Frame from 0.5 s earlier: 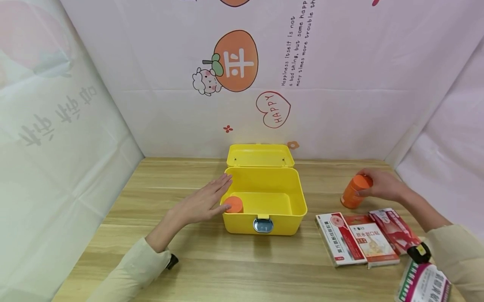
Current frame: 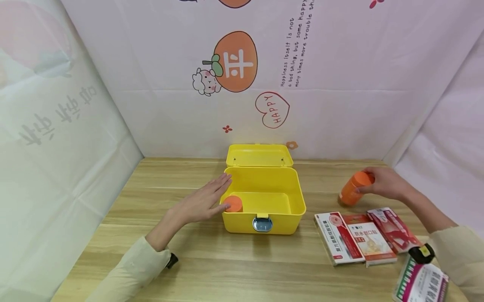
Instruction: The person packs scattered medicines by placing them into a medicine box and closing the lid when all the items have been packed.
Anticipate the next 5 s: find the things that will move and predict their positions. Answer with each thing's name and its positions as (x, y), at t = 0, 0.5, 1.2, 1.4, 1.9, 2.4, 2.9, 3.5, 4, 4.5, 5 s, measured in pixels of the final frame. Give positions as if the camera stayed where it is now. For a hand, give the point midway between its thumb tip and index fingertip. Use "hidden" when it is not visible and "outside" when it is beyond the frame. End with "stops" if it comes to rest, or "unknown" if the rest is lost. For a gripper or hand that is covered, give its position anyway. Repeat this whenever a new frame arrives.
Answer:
orange medicine bottle: (355, 188) (354, 187) (344, 185) (342, 184) (344, 186) (341, 187) (330, 184) (320, 184) (315, 184) (297, 180) (282, 180)
right hand: (361, 184) (360, 183) (354, 181) (352, 181) (350, 181) (343, 184) (337, 183) (325, 181) (316, 182) (303, 180) (290, 179)

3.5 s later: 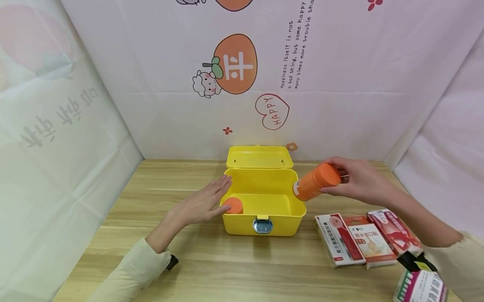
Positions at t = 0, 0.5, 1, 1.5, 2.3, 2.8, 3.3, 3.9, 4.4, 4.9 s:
orange medicine bottle: (317, 182) (309, 183) (296, 181) (284, 181) (270, 182) (260, 182) (253, 182) (246, 183) (242, 185) (237, 188)
right hand: (325, 182) (316, 183) (302, 181) (290, 180) (276, 182) (265, 182) (257, 182) (250, 181) (245, 184) (240, 190)

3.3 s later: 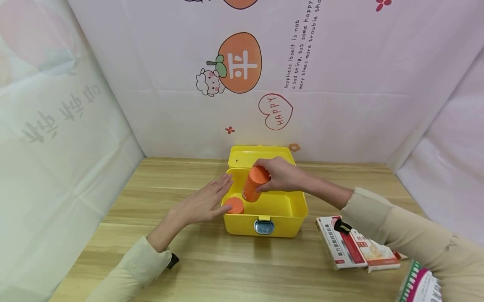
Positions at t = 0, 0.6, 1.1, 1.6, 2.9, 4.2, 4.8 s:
orange medicine bottle: (256, 183) (249, 184) (245, 185) (240, 188) stops
right hand: (260, 182) (252, 182) (248, 184) (243, 190) (237, 190) (277, 184) (307, 187)

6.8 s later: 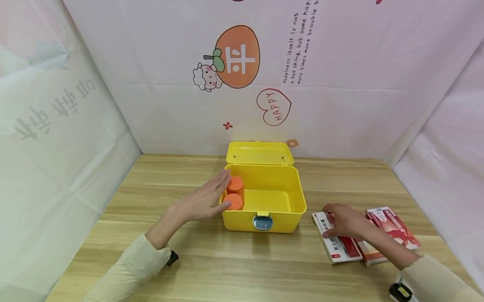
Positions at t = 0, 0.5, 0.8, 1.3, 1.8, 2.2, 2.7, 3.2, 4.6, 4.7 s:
white and red capsule box: (337, 237) (331, 232) (330, 231) (328, 230) (329, 225) (333, 221) (336, 216) (336, 210) (325, 194) (324, 193)
right hand: (327, 224) (322, 217) (327, 220) (325, 222) (328, 215) (336, 213) (342, 205) (341, 200) (326, 183) (324, 182)

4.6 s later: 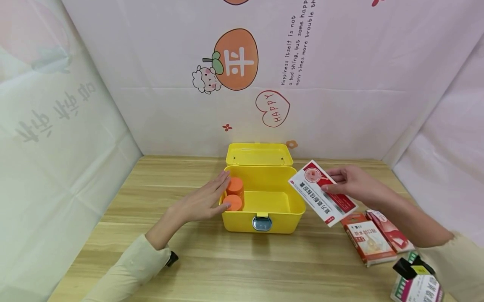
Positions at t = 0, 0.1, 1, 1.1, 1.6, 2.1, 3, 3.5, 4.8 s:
white and red capsule box: (323, 194) (322, 193) (301, 187) (299, 187) (289, 183) (281, 184) (274, 191) (269, 196) (265, 208)
right hand: (324, 183) (323, 182) (301, 180) (298, 179) (288, 177) (281, 177) (275, 185) (270, 191) (265, 204)

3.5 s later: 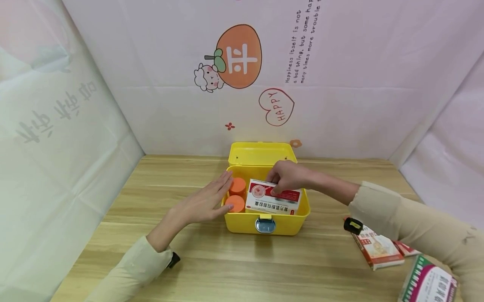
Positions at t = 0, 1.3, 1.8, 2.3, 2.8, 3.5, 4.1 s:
white and red capsule box: (273, 197) (268, 209) stops
right hand: (274, 192) (269, 205) (272, 196) (289, 193) (317, 196) (354, 209) (373, 223)

